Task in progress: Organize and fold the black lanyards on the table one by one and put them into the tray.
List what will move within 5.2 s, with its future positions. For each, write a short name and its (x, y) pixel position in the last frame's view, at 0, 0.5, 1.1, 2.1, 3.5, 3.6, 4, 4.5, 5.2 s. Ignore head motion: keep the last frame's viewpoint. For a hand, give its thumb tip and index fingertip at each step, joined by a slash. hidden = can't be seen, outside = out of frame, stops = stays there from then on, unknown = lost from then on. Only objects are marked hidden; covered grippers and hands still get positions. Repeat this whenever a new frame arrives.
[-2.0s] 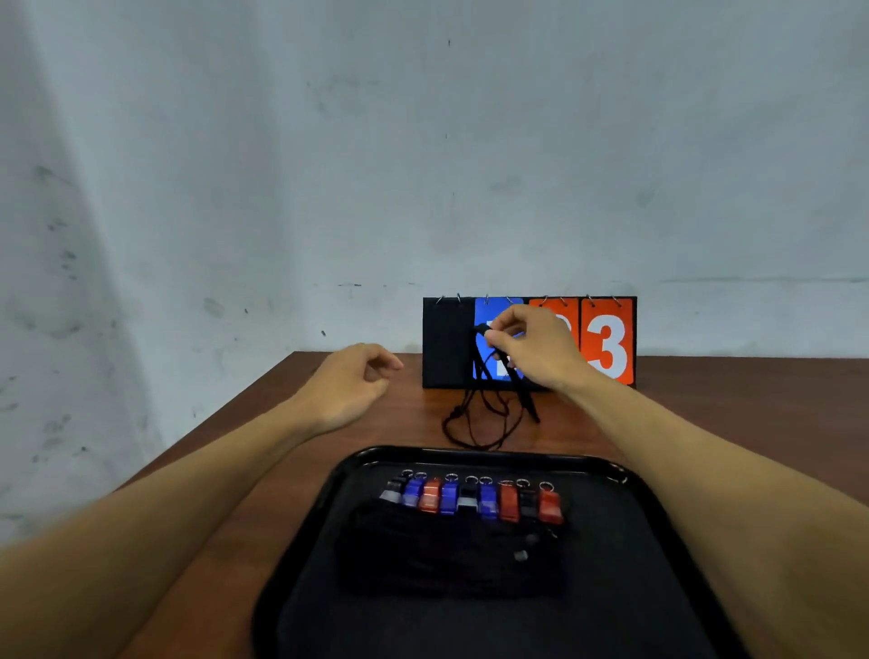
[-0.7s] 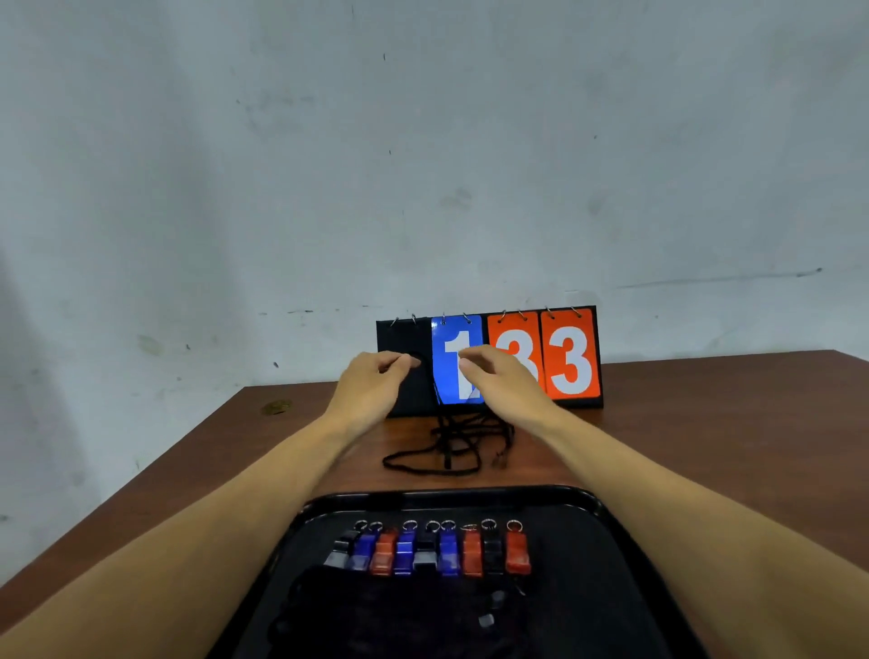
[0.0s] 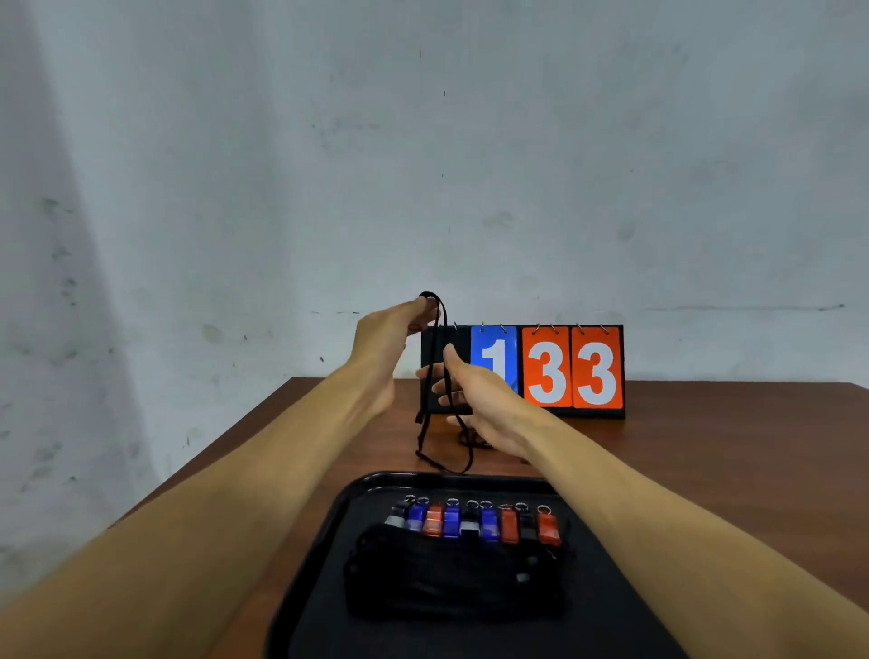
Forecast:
black lanyard: (440, 390) (432, 391) (450, 497) (462, 523) (446, 566) (445, 566) (442, 634) (452, 620) (462, 633)
left hand: (430, 301)/(440, 310) (384, 313)/(402, 314) (409, 449)/(408, 458) (398, 543)/(406, 528) (360, 556)/(377, 540) (354, 573)/(373, 546) (344, 633)/(351, 614) (361, 605)/(365, 612) (365, 515)/(378, 527)
right hand: (447, 343)/(413, 378) (442, 373)/(471, 420) (505, 464)/(506, 498) (539, 511)/(532, 558) (527, 554)/(523, 588) (527, 556)/(516, 581) (546, 642)/(532, 630) (540, 625)/(535, 617) (560, 537)/(558, 537)

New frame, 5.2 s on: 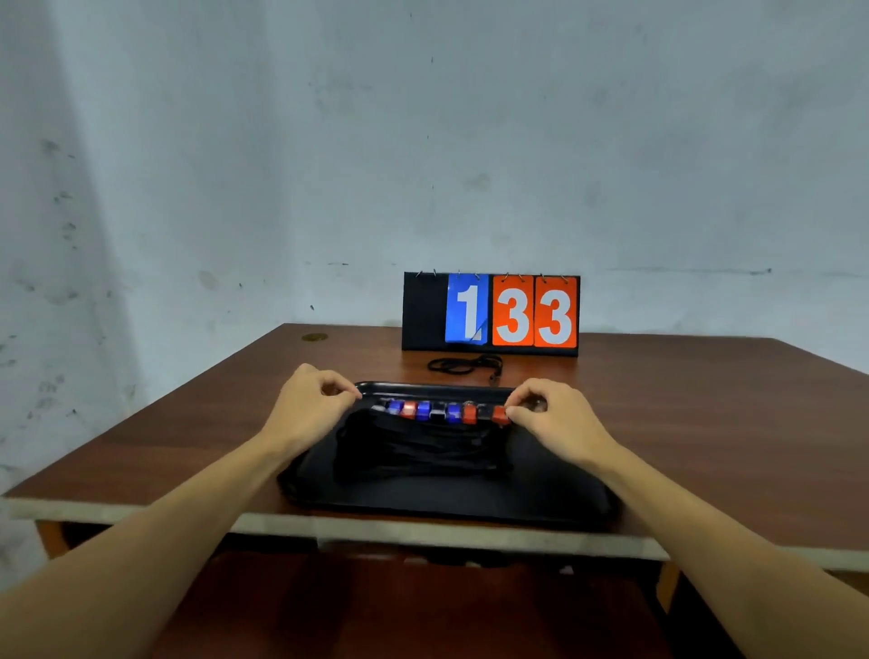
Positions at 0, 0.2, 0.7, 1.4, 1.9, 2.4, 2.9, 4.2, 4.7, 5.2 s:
black lanyard: (466, 365) (466, 365) (478, 358) (493, 342) (509, 344) (430, 373) (445, 414) (428, 430) (421, 427) (421, 437)
left hand: (353, 390)/(364, 398) (405, 368)/(416, 374) (460, 346)/(469, 348) (480, 295)/(473, 301) (465, 272)/(462, 280) (364, 302)/(363, 309) (417, 380)/(407, 358) (365, 435)/(367, 441) (349, 419)/(359, 422) (337, 437)/(355, 434)
right hand: (506, 408)/(504, 407) (518, 380)/(514, 375) (501, 378)/(490, 368) (481, 305)/(481, 304) (468, 294)/(474, 297) (454, 340)/(460, 363) (406, 366)/(425, 409) (478, 423)/(489, 445) (474, 438)/(489, 459) (479, 452)/(473, 455)

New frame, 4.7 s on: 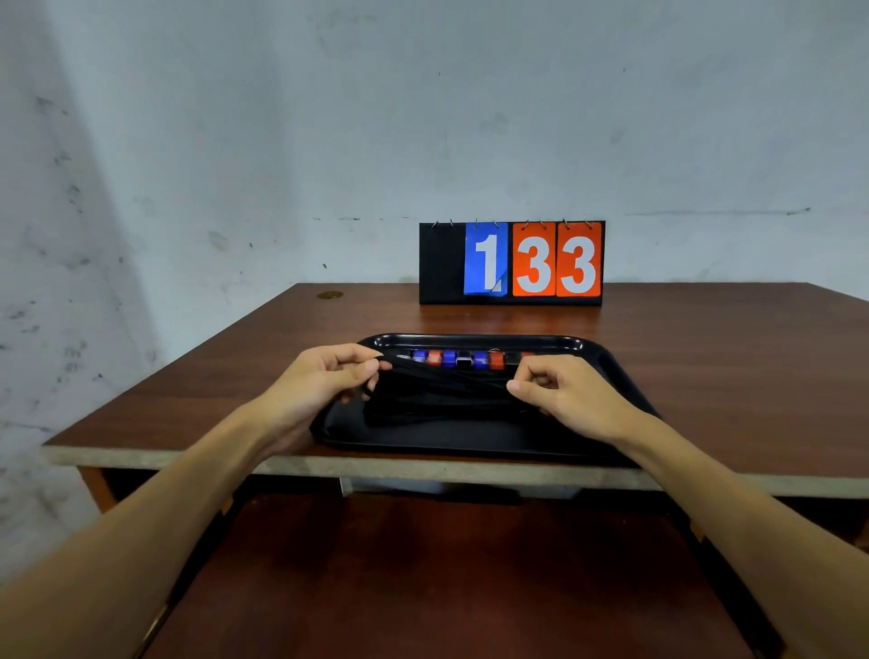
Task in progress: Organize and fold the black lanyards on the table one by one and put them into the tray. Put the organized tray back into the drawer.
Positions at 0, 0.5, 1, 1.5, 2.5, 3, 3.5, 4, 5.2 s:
black lanyard: (445, 378) (445, 389) (449, 412) (447, 413) (442, 430) stops
black plastic tray: (479, 394) (479, 394) (479, 394) (479, 394) (479, 394) (478, 394) (480, 400) (469, 481) outside
left hand: (378, 365)/(389, 368) (366, 384)/(384, 381) (371, 419)/(381, 413) (371, 418)/(378, 403) (360, 382)/(376, 367) (340, 372)/(341, 380) (326, 390)/(317, 403) (249, 460)/(267, 473) outside/(218, 622)
right hand: (506, 382)/(523, 402) (512, 395)/(506, 398) (524, 421)/(517, 415) (524, 422)/(515, 418) (574, 379)/(562, 368) (622, 403)/(618, 395) (633, 409)/(624, 410) (689, 488)/(677, 493) outside/(691, 634)

